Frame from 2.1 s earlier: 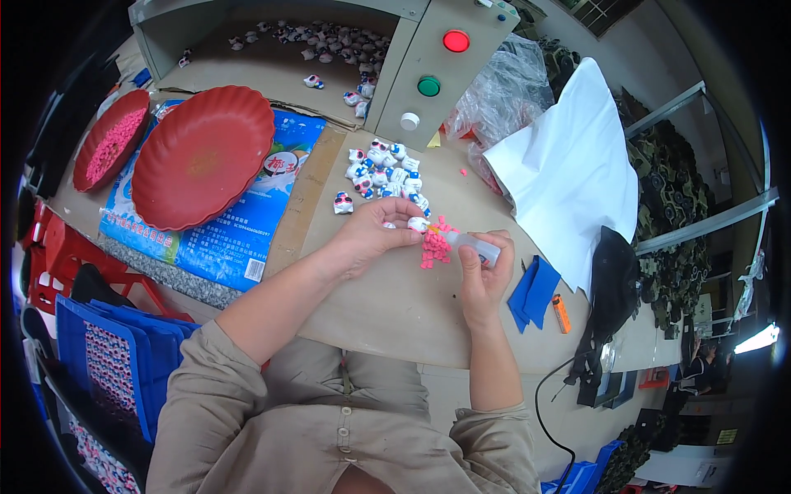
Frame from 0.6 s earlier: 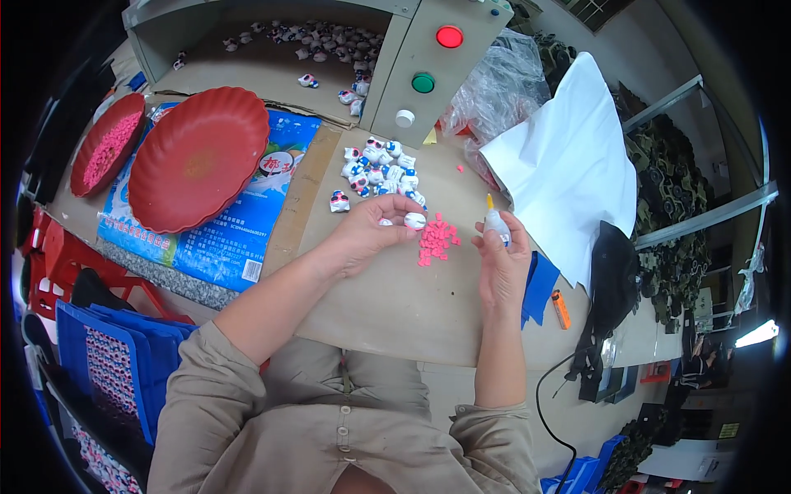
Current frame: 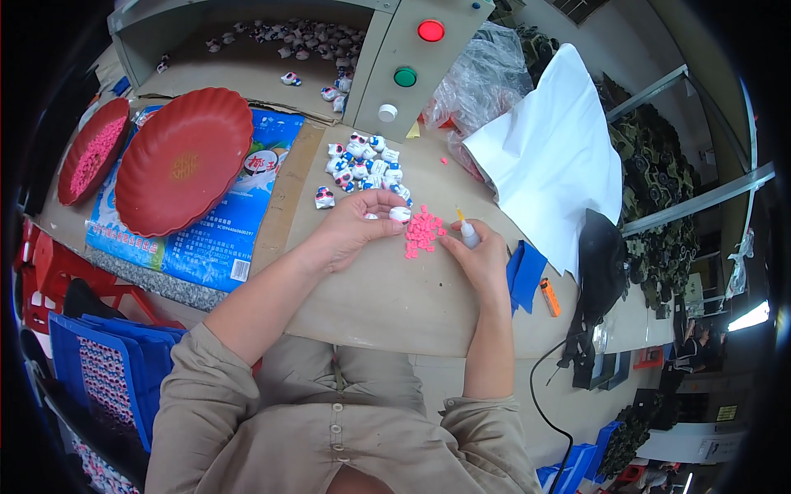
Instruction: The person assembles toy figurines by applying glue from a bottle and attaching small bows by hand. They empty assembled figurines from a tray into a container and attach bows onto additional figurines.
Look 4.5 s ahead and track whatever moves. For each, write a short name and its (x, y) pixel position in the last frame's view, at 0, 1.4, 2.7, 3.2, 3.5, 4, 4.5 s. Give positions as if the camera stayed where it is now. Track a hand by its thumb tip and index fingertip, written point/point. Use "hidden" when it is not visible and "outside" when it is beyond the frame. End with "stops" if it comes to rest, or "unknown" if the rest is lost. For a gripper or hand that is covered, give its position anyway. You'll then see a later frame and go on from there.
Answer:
glue bottle with yellow nozzle: (468, 232) (448, 237) (455, 220) (471, 222) (462, 236) stops
white and blue cat figurine: (371, 217) (386, 232) hidden hidden hidden hidden hidden
white and blue cat figurine: (399, 215) (409, 227) hidden (383, 215) stops
white and blue cat figurine: (324, 198) (324, 198) (324, 207) (403, 216) stops
left hand: (405, 230)/(408, 208) (412, 239)/(424, 222) (314, 208)/(333, 194) (404, 231)/(408, 213) stops
right hand: (453, 239)/(462, 231) (420, 233)/(421, 229) (476, 214)/(462, 203) (478, 222)/(475, 213) (458, 237)/(464, 227) (455, 239)/(463, 230) (449, 241)/(461, 231)

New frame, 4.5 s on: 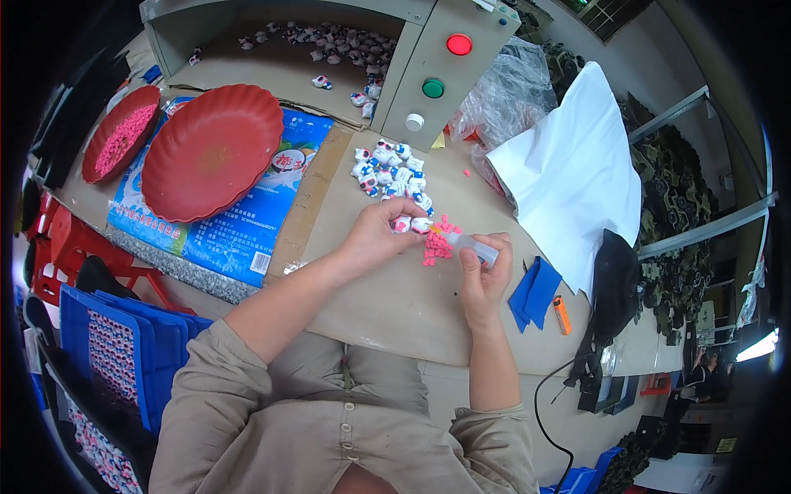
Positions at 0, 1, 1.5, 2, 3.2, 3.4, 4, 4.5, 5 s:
glue bottle with yellow nozzle: (476, 248) (476, 249) (507, 228) (486, 247) (468, 242) (467, 242) (462, 251) (459, 255) (480, 246)
white and blue cat figurine: (400, 225) (399, 222) (399, 220) (404, 225) (409, 237) (408, 237) (405, 233) (405, 234) (331, 172)
white and blue cat figurine: (420, 225) (420, 222) (418, 217) (422, 226) (428, 236) (427, 236) (425, 234) (425, 236) (351, 159)
left hand: (423, 239)/(426, 220) (421, 235)/(423, 217) (423, 234)/(425, 212) (423, 240)/(430, 218) (427, 249)/(437, 232) (425, 249)/(438, 232) (424, 243)/(434, 230) (426, 243)/(434, 232) (357, 173)/(357, 152)
right hand: (464, 250)/(477, 242) (464, 250)/(479, 242) (500, 233)/(508, 223) (475, 246)/(476, 237) (442, 243)/(446, 237) (439, 244)/(442, 238) (437, 244)/(435, 238) (436, 247)/(437, 243) (469, 236)/(473, 228)

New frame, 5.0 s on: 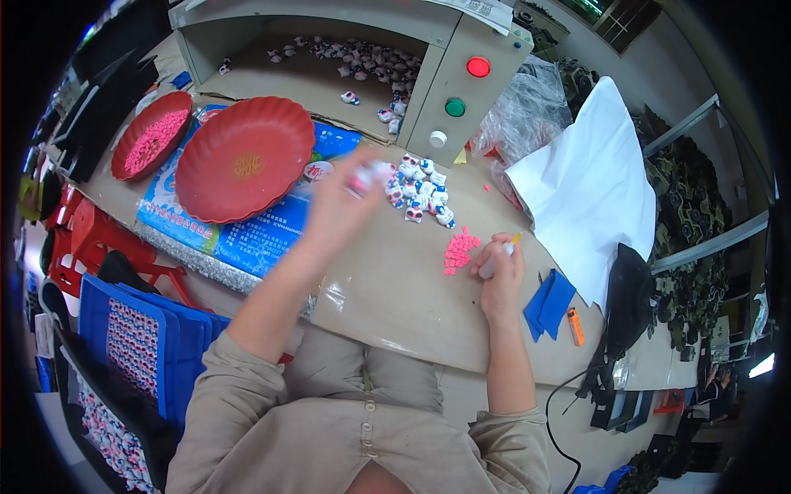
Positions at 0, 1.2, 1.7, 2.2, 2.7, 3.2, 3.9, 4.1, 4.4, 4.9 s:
glue bottle with yellow nozzle: (497, 257) (511, 246) (499, 255) (497, 256) (494, 258) (497, 257) (504, 254) (525, 240) (512, 249) (494, 266)
white and blue cat figurine: (360, 183) (230, 204) stops
white and blue cat figurine: (378, 172) (260, 176) stops
white and blue cat figurine: (413, 214) (445, 231) stops
left hand: (383, 185)/(383, 165) (450, 245)/(454, 228) unknown
right hand: (487, 247)/(491, 239) (521, 244)/(516, 238) (502, 255)/(503, 248) (498, 255)/(499, 250) (487, 258)/(499, 250) (492, 256)/(501, 250) (502, 254)/(504, 248) (515, 244)/(523, 234) (494, 258)/(508, 243) (487, 274)/(477, 266)

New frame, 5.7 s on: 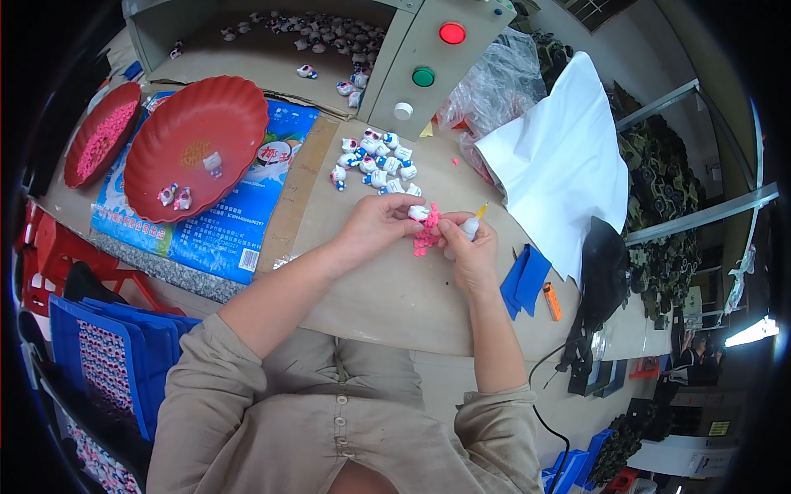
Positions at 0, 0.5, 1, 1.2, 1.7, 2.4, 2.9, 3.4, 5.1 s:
glue bottle with yellow nozzle: (470, 227) (467, 227) (467, 229) (463, 231) (460, 232) (457, 233) (453, 235) (460, 225) (463, 228)
white and blue cat figurine: (418, 212) (420, 216) (420, 215) (421, 216) (422, 220) (421, 219) (418, 219) hidden (383, 216)
white and blue cat figurine: (339, 177) (339, 177) (339, 177) (339, 177) (339, 177) (339, 177) (339, 177) hidden (404, 214)
left hand: (419, 228)/(425, 205) (419, 231)/(425, 209) (420, 230)/(425, 209) (422, 231)/(427, 210) (421, 235)/(430, 214) (423, 231)/(432, 211) (420, 225)/(430, 212) (379, 173)/(380, 188) (407, 228)/(411, 208)
right hand: (444, 224)/(442, 221) (444, 220)/(440, 219) (445, 222)/(443, 219) (439, 223)/(438, 220) (436, 225)/(438, 221) (434, 224)/(434, 221) (432, 227)/(431, 223) (473, 217)/(466, 209) (462, 228)/(464, 220)

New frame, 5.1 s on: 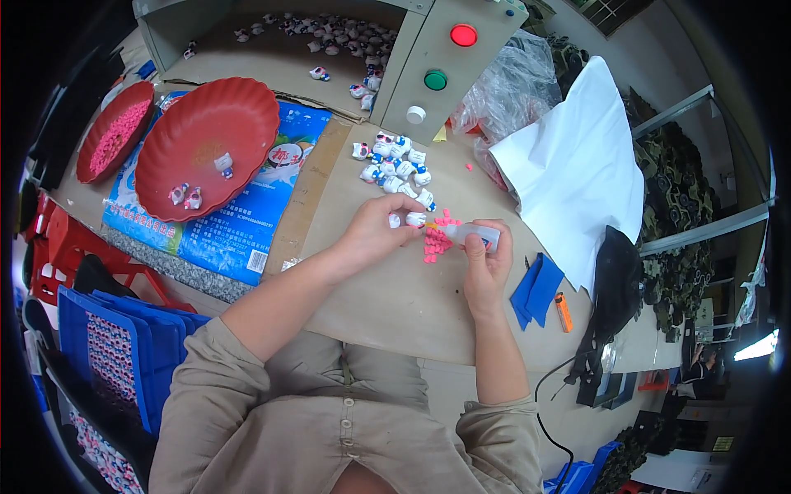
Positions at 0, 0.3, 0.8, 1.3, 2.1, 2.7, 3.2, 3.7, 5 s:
glue bottle with yellow nozzle: (475, 236) (473, 237) (470, 240) (472, 239) (481, 233) (469, 242) (475, 234) (464, 236) (456, 240)
white and blue cat figurine: (394, 221) (394, 222) (395, 222) (394, 221) (389, 216) (391, 218) (399, 227) (403, 236) (396, 223)
white and blue cat figurine: (415, 220) (415, 221) (416, 220) (415, 219) (413, 214) (414, 216) (423, 225) (425, 235) (425, 227)
left hand: (418, 234)/(422, 214) (418, 235)/(422, 215) (421, 234)/(422, 217) (418, 233)/(420, 215) (416, 227)/(419, 209) (420, 229)/(421, 211) (427, 240)/(432, 223) stops
right hand: (473, 235)/(475, 228) (472, 235)/(474, 227) (460, 241)/(474, 230) (463, 240)/(476, 231) (478, 235)/(486, 219) (453, 250)/(454, 239) (449, 233)/(449, 230) (438, 240)/(440, 236) (434, 235)/(434, 231)

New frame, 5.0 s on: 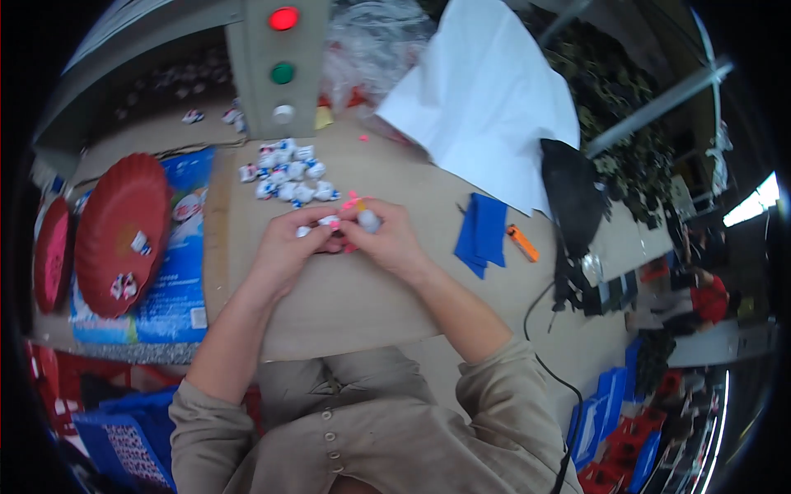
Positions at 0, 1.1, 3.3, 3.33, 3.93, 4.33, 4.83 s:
glue bottle with yellow nozzle: (368, 220) (371, 217) (399, 200) (398, 201) (385, 212) stops
white and blue cat figurine: (303, 231) (310, 230) (135, 246) stops
white and blue cat figurine: (329, 222) (331, 221) (144, 223) stops
left hand: (332, 228)/(341, 214) (338, 225)/(346, 213) (332, 224)/(331, 204) (333, 225)/(331, 204) (331, 224)/(326, 195) stops
right hand: (344, 225)/(344, 221) (347, 224)/(346, 221) (397, 198)/(397, 188) (396, 200)/(396, 189) (376, 216)/(383, 204) (375, 216)/(383, 203) (369, 223)/(384, 206)

